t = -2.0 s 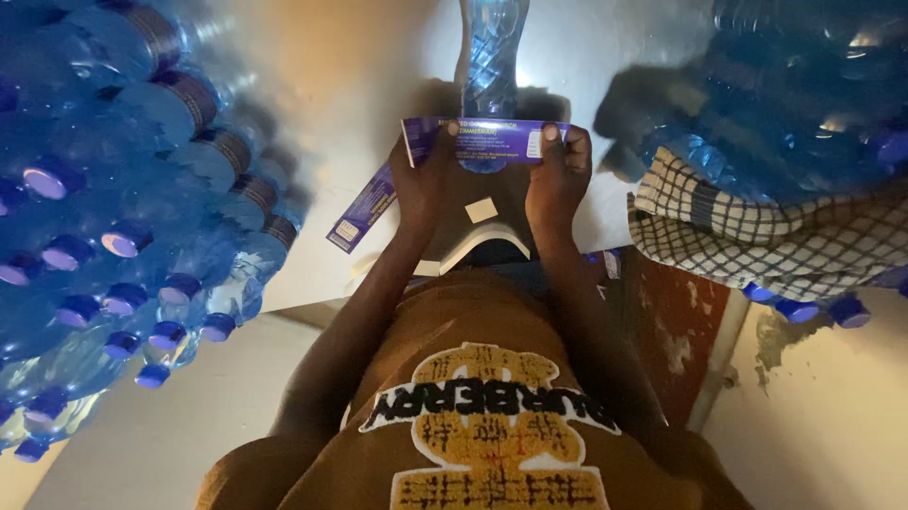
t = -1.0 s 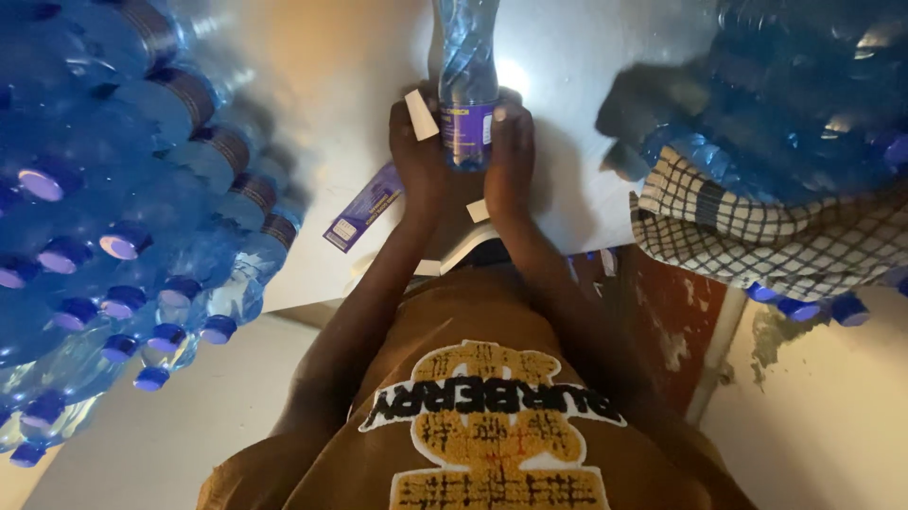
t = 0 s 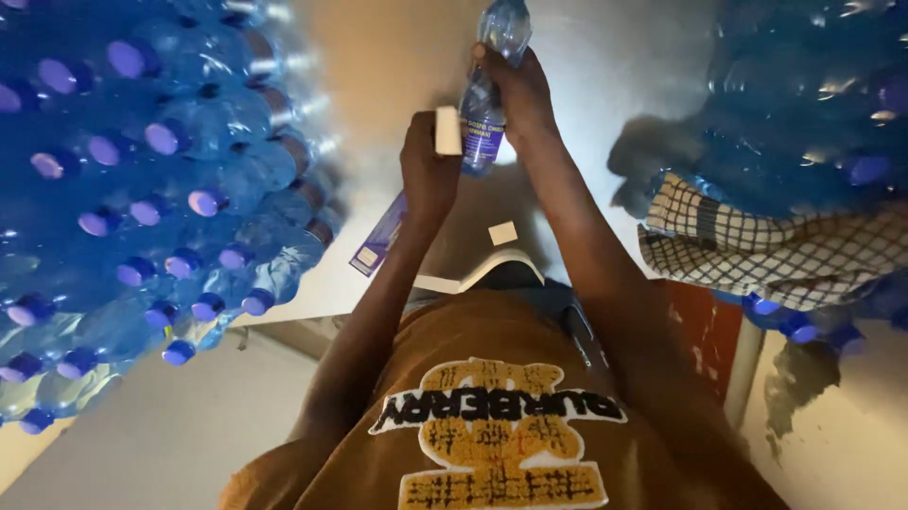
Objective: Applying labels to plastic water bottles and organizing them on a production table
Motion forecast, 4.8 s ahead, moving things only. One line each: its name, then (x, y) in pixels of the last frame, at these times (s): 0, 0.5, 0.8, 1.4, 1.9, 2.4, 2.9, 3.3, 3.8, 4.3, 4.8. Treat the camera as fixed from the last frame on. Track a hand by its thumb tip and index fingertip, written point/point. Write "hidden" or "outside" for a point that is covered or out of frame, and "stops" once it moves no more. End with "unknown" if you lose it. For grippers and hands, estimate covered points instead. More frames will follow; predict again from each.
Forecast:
clear blue water bottle: (492, 88) (592, 211) (658, 377) (341, 328) (228, 357) (212, 349) stops
purple bottle label: (478, 139) (512, 218) (553, 326) (358, 299) hidden hidden hidden hidden hidden hidden hidden
purple bottle label: (380, 235) (380, 235) (380, 235) (380, 235) (380, 235) (388, 236) (420, 260) (406, 272) (402, 311) (435, 278) (392, 311)
white label backing strip: hidden hidden hidden hidden hidden hidden (417, 269) (401, 287) (390, 320) (375, 342) hidden
left hand: (453, 136)/(448, 121) (545, 243)/(500, 198) (552, 308)/(540, 276) (364, 311)/(343, 289) (296, 291)/(258, 299) (355, 286)/(348, 283) (401, 225)/(397, 206) (397, 271)/(394, 247) (378, 315)/(371, 308) (364, 315)/(344, 309) (368, 324)/(373, 320)
right hand: (473, 48)/(482, 54) (686, 134)/(583, 119) (787, 232)/(668, 243) (356, 315)/(357, 255) (276, 338)/(244, 304) (418, 196)/(423, 193) (424, 241)/(414, 228) (395, 261)/(396, 265) (402, 301)/(404, 299) (450, 305)/(452, 300) (421, 321)/(420, 320)

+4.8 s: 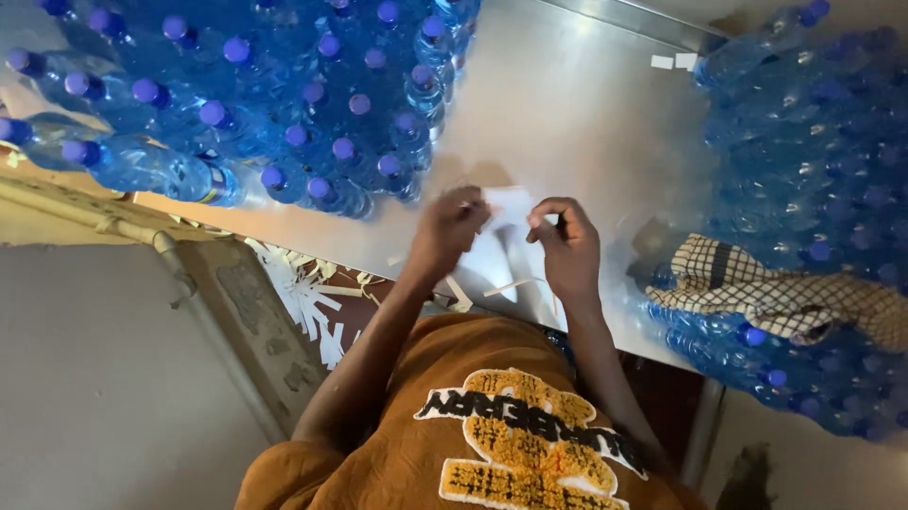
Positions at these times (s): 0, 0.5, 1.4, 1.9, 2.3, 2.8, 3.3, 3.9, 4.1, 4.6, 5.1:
purple bottle label: (508, 207) (466, 63) (751, 216) (593, 183) (583, 197) (564, 204) (627, 152) (579, 211) stops
clear blue water bottle: hidden hidden (704, 87) (569, 189) (591, 182) stops
left hand: (486, 207)/(485, 211) (511, 162)/(508, 126) (760, 140)/(764, 93) (588, 196)/(566, 187) (578, 190)/(577, 186) (561, 203)/(569, 199) (563, 207)/(556, 195) (579, 198)/(571, 199) (580, 200)/(573, 200) (577, 196)/(572, 195) (573, 203)/(569, 203)
right hand: (535, 216)/(535, 213) (504, 258)/(507, 241) (769, 227)/(771, 219) (633, 195)/(630, 194) (600, 214)/(604, 216) (606, 188)/(616, 180) (648, 175)/(659, 174) (594, 225)/(606, 230) stops

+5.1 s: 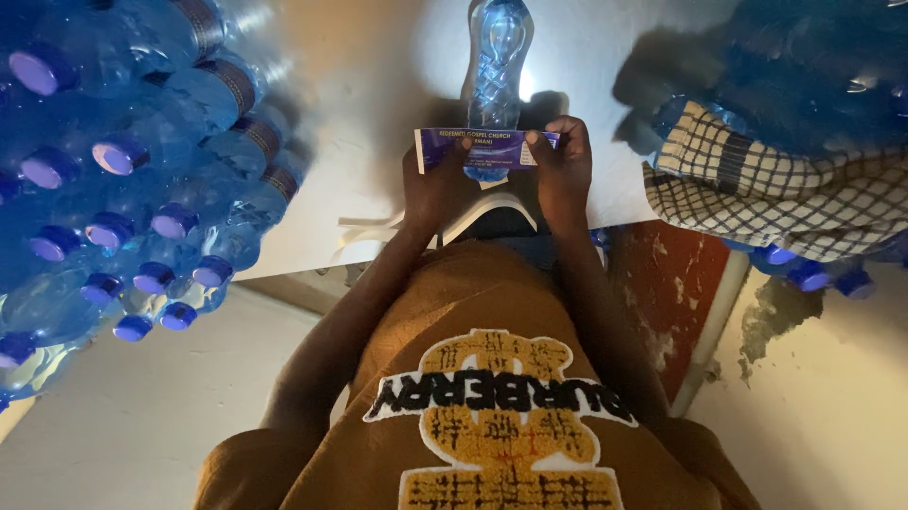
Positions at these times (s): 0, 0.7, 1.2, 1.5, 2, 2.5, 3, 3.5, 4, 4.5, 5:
purple bottle label: (487, 149) (480, 154) (466, 161) (454, 165) (447, 168) (453, 182) (432, 280) (403, 320) (334, 335) hidden hidden
clear blue water bottle: (495, 78) (495, 87) (490, 101) (476, 106) (456, 113) (464, 128) (481, 221) (407, 272) (326, 297) (262, 268) (261, 265)
left hand: (479, 141)/(474, 145) (471, 168)/(443, 146) (455, 157)/(438, 146) (445, 153)/(432, 149) (429, 158)/(439, 154) (436, 190)/(411, 169) (423, 261)/(407, 247) (385, 329)/(367, 285) (302, 341)/(299, 319) (276, 311)/(236, 298) (225, 295)/(194, 300)
right hand: (531, 134)/(551, 136) (486, 170)/(515, 108) (466, 174)/(487, 137) (480, 163)/(486, 134) (475, 144)/(471, 114) (440, 115)/(446, 104) (569, 184)/(464, 173) (433, 240)/(390, 222) (306, 300)/(304, 261) (268, 285)/(248, 256) (229, 333)/(203, 308)

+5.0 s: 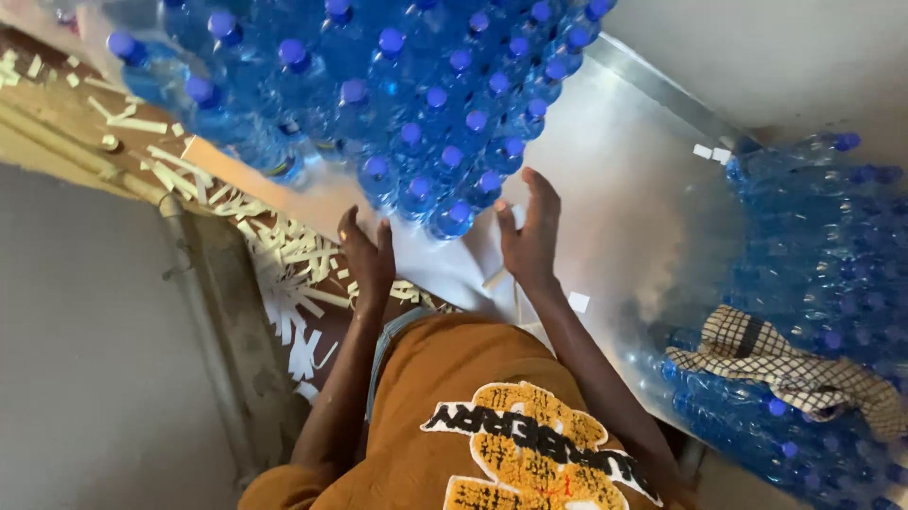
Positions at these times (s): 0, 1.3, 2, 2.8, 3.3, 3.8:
bent white backing paper strip: (537, 325) (537, 325) (537, 325) (537, 325) (441, 298) (439, 333)
left hand: (387, 222)/(355, 207) (390, 239)/(382, 221) (388, 232)/(381, 215) (396, 239)/(383, 220) (394, 245)/(389, 235) (424, 293)/(423, 292)
right hand: (500, 203)/(525, 174) (501, 121)/(530, 82) (564, 13)/outside (496, 265)/(530, 238) (462, 300)/(457, 294) (530, 278)/(532, 266)

